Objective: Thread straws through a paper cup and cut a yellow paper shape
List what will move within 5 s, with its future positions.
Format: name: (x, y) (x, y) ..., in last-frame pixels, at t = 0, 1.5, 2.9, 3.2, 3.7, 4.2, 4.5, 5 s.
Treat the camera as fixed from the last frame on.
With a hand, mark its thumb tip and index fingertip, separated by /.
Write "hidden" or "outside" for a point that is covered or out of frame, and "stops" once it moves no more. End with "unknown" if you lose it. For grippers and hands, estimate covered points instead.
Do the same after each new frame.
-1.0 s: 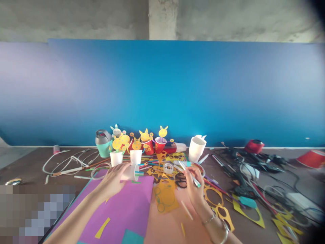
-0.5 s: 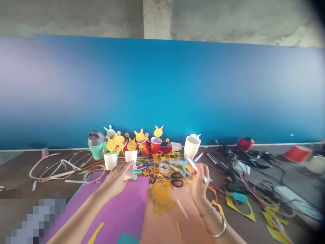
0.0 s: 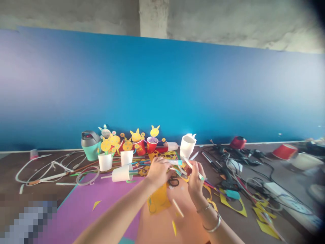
white marker pen: (193, 169) (173, 167) (139, 163) stops
black-handled scissors: (172, 180) (172, 180) (173, 174) (170, 177) (170, 174) (177, 167) (173, 177) (166, 181)
yellow paper with a drawn outline: (158, 199) (158, 199) (158, 199) (159, 200) (160, 194) (160, 178) (150, 169) (151, 170)
left hand: (173, 170)/(171, 171) (163, 169)/(165, 169) (158, 193)/(156, 182) (159, 191)/(158, 180) (158, 178)/(158, 174) (160, 174)/(160, 167) (151, 171)/(152, 170) (153, 174)/(153, 175)
right hand: (193, 163)/(190, 168) (177, 163)/(173, 167) (171, 174)/(169, 163) (167, 178)/(165, 170) (168, 177)/(167, 169) (171, 170)/(175, 165) (164, 175)/(167, 173) (159, 183)/(159, 186)

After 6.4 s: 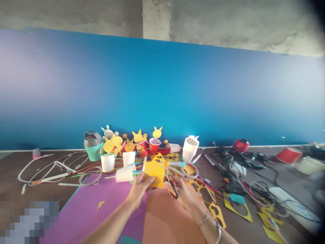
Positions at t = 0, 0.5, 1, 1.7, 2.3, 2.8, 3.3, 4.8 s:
yellow paper with a drawn outline: (155, 172) (155, 173) (155, 172) (153, 173) (150, 171) (148, 169) (148, 169) (147, 165)
left hand: (156, 176)/(155, 177) (156, 177)/(154, 178) (154, 176)/(152, 174) (152, 175)/(152, 175) (154, 175)/(154, 177) (152, 172)/(152, 172) (153, 171)/(154, 171) (150, 169)/(151, 174)
right hand: (163, 183)/(169, 189) (163, 185)/(170, 190) (164, 185)/(173, 189) (165, 184)/(170, 189) (160, 186)/(166, 191) (157, 181)/(163, 186) (159, 181)/(164, 187) (159, 182)/(165, 188)

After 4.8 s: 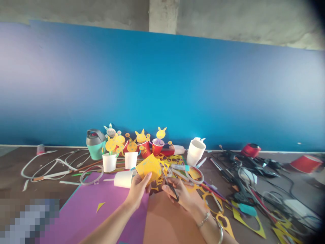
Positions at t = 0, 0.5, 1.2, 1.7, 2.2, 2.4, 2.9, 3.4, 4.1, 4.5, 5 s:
yellow paper with a drawn outline: (149, 167) (150, 168) (149, 168) (149, 168) (150, 166) (151, 163) (152, 161) (155, 163) (158, 167) stops
left hand: (152, 172)/(153, 177) (153, 173)/(154, 179) (153, 172)/(153, 174) (152, 172)/(151, 175) (156, 177)/(155, 185) (153, 173)/(153, 182) (151, 171)/(148, 178) (150, 171)/(148, 177) (153, 173)/(152, 179) stops
right hand: (162, 187)/(169, 194) (162, 185)/(167, 192) (162, 188)/(171, 194) (163, 189)/(164, 192) (162, 188)/(166, 192) (162, 189)/(164, 192) (161, 191)/(163, 194) (163, 192)/(164, 195) (161, 196)/(164, 196) stops

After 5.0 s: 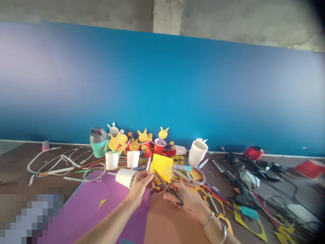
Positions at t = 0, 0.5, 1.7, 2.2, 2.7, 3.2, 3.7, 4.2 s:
yellow paper with a drawn outline: (162, 167) (162, 168) (165, 169) (167, 173) (168, 175) (168, 178) stops
left hand: (155, 174)/(152, 179) (156, 176)/(153, 180) (156, 175)/(155, 182) (157, 177)/(154, 182) (157, 179)/(155, 184) (157, 181)/(154, 184) (157, 184)/(153, 188) (154, 189)/(154, 192)
right hand: (163, 197)/(167, 199) (163, 198)/(167, 198) (164, 197)/(167, 197) (163, 199)/(163, 191) (165, 198)/(160, 180) (165, 201)/(161, 187) (168, 205)/(170, 200) (170, 206)/(172, 204)

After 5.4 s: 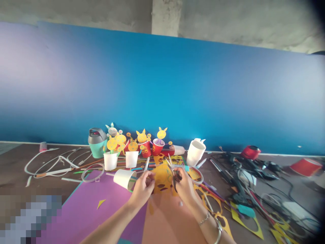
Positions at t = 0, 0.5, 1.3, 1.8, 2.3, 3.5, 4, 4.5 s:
black-handled scissors: (173, 174) (172, 177) (171, 184) stops
yellow paper with a drawn outline: (162, 176) (161, 174) (155, 171) (154, 172) (154, 171) (155, 172) stops
left hand: (155, 180)/(155, 177) (156, 175)/(156, 180) (150, 171)/(151, 173) (150, 171)/(150, 175) (149, 171)/(149, 176) (152, 173)/(151, 176) (154, 173)/(154, 176) (155, 174)/(157, 173)

